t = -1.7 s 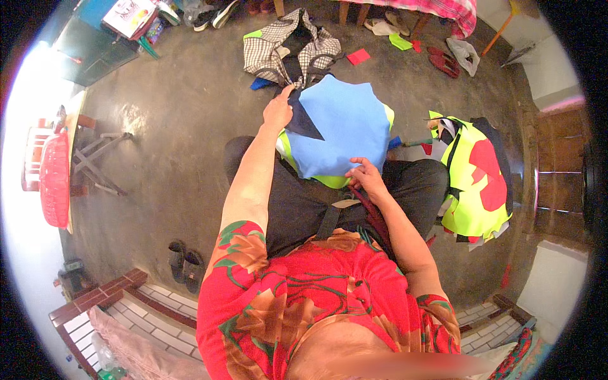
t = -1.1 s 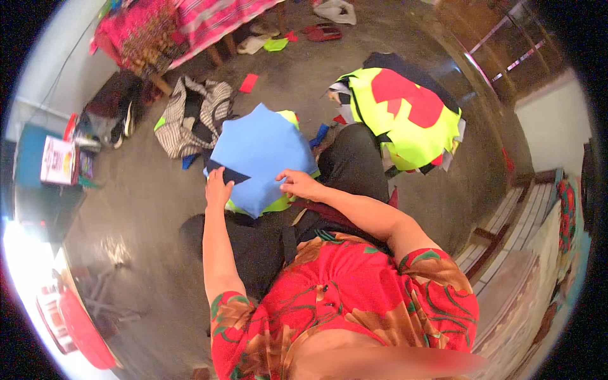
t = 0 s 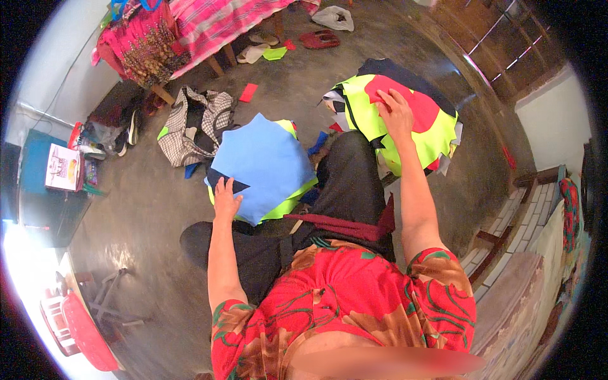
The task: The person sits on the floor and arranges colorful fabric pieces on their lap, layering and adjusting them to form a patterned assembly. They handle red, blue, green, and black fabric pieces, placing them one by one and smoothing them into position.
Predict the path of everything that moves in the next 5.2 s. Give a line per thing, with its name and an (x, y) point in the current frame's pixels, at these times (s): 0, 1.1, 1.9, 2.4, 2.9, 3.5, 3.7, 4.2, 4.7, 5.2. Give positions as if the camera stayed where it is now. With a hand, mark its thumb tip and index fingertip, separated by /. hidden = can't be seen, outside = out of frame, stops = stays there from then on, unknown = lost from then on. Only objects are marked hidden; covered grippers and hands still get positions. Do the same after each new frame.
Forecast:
red square fabric piece: (378, 90) (284, 185) (227, 153) (233, 158) (235, 157) (235, 157) (227, 163) stops
red rounded fabric piece: (423, 113) (423, 113) (423, 113) (423, 113) (423, 113) (423, 113) (423, 113) (423, 113) (420, 111) (435, 124)
left hand: (240, 198)/(230, 178) (284, 199)/(285, 190) (225, 163)/(216, 154) (237, 175)/(227, 166) (236, 172)/(226, 167) (234, 171)/(230, 166) (229, 177)/(226, 171) (233, 182)/(229, 177) (248, 187)/(238, 173) (252, 188)/(240, 173)
right hand: (380, 105)/(382, 92) (289, 174)/(284, 178) (290, 177)/(287, 179) (291, 178)/(289, 180) unknown

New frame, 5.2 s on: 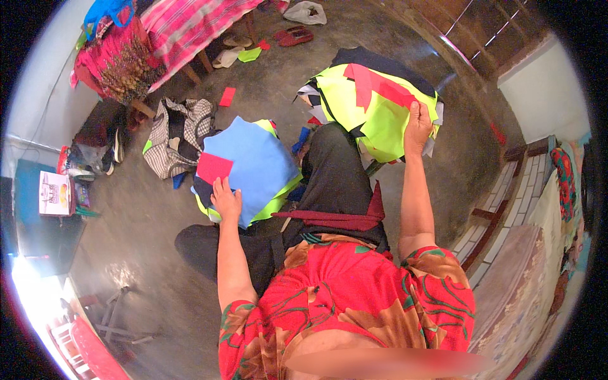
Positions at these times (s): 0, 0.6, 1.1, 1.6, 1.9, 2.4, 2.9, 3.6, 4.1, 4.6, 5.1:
red rounded fabric piece: (414, 106) (283, 177) (255, 182) (226, 146) (232, 153) (228, 142) (229, 143) (228, 145) stops
left hand: (238, 192)/(225, 178) (278, 190)/(270, 174) (252, 174)/(248, 169) (227, 149)/(216, 146) (231, 158)/(213, 156) (228, 152)/(210, 145) (232, 155)/(223, 148) (233, 157)/(223, 151) (236, 162)/(226, 154) (241, 161)/(236, 154) (240, 163)/(237, 159)
right hand: (415, 104)/(412, 105) (285, 156)/(279, 162) (290, 152)/(285, 157) (283, 164)/(280, 169) (282, 166)/(279, 170) (280, 166)/(278, 171) stops

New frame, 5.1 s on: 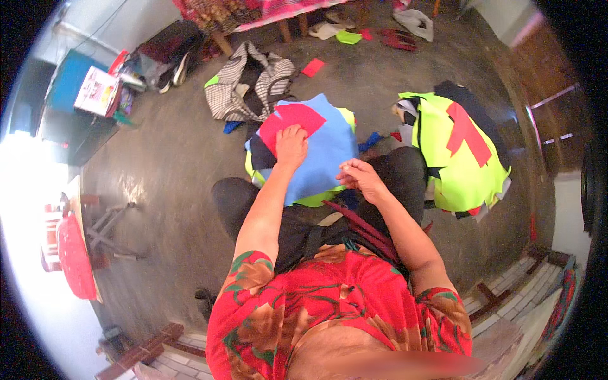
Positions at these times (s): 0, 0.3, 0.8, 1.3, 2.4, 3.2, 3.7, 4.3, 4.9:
red fabric strips: (465, 130) (465, 130) (465, 130) (464, 128) (437, 132) (335, 175) (332, 172) (331, 184) (330, 187)
left hand: (306, 141)/(304, 135) (306, 163)/(302, 152) (309, 187)/(309, 175) (311, 186)/(311, 175) (313, 184)/(312, 174) (323, 172)/(328, 161) (311, 164)/(311, 158) (313, 167)/(314, 154) (320, 168)/(321, 166)
right hand: (345, 167)/(341, 169) (339, 166)/(335, 168) (356, 164)/(351, 164) (449, 122)/(464, 118) (453, 135)/(444, 123) (339, 166)/(330, 162) (338, 175)/(332, 161) (336, 180)/(328, 167) (332, 193)/(325, 179)

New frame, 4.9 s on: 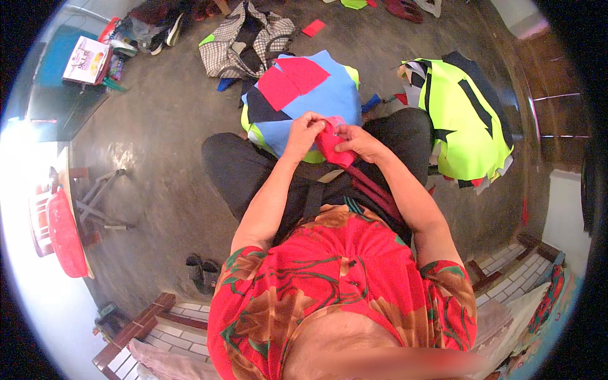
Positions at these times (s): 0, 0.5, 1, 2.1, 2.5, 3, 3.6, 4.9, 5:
red fabric strips: (333, 142) (336, 121) (335, 128) (336, 95) (328, 79) stops
neon green rounded fabric piece: (474, 157) (474, 157) (474, 157) (474, 157) (474, 157) (474, 157) (474, 157) (480, 154) (464, 139)
left hand: (322, 123)/(324, 121) (316, 117)/(319, 113) (317, 116)/(323, 113) (332, 86)/(330, 78) (324, 64)/(322, 53) (326, 103)/(327, 82) (301, 150)/(301, 137) (302, 143)/(302, 130) (307, 143)/(307, 130)
right hand: (335, 150)/(327, 135) (352, 123)/(345, 101) (341, 129)/(339, 113) (351, 118)/(351, 111) (350, 119)/(347, 115) (339, 122)/(336, 119) (342, 122)/(339, 117) (489, 161)/(484, 146) (481, 149)/(475, 132)

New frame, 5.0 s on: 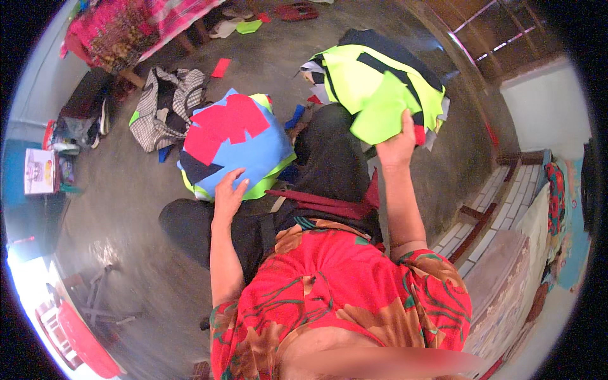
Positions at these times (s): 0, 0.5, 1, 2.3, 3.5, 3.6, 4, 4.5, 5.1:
neon green rounded fabric piece: (385, 111) (265, 152) (246, 163) (217, 176) stops
left hand: (246, 182)/(242, 170) (270, 178)/(257, 155) (272, 172)/(261, 159) (203, 179)/(194, 173) (240, 176)/(230, 161) stops
right hand: (407, 111)/(394, 98) (286, 137)/(273, 141) (270, 159)/(256, 159) (278, 143)/(267, 152) (270, 151)/(259, 158) (270, 150)/(259, 158) (331, 128)/(325, 112) (411, 78)/(425, 62) (410, 70)/(413, 63)

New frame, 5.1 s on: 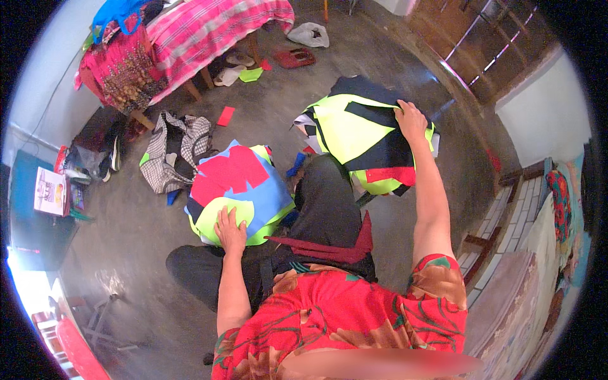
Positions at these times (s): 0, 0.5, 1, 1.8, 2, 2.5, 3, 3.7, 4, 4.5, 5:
large dark navy fabric piece: (367, 90) (377, 84) (273, 176) (261, 191) (261, 190) (244, 198) (210, 180) (236, 163) (239, 180) (239, 172) (235, 116)
neon green angular fabric piece: (385, 104) (403, 101) (311, 171) (291, 186) (293, 184) (284, 184) (277, 182) (290, 172) (289, 172) (294, 169) (296, 168)
left hand: (243, 224)/(233, 209) (245, 222)/(235, 208) (246, 220)/(235, 207) (259, 208)/(256, 201) (261, 207)/(256, 201) (220, 209)/(216, 198) (179, 177)/(183, 168) (218, 174)/(216, 169) (234, 199)/(231, 198) (233, 188)/(226, 182) (223, 105)/(220, 93)
right hand: (398, 110)/(401, 102) (415, 92)/(414, 80) (283, 156)/(272, 151) (263, 187)/(250, 180) (275, 173)/(260, 173) (274, 169)/(263, 165) (287, 166)/(280, 162) (286, 163)/(277, 159) (290, 159)/(281, 155) (280, 166)/(271, 162) (279, 165)/(277, 160)

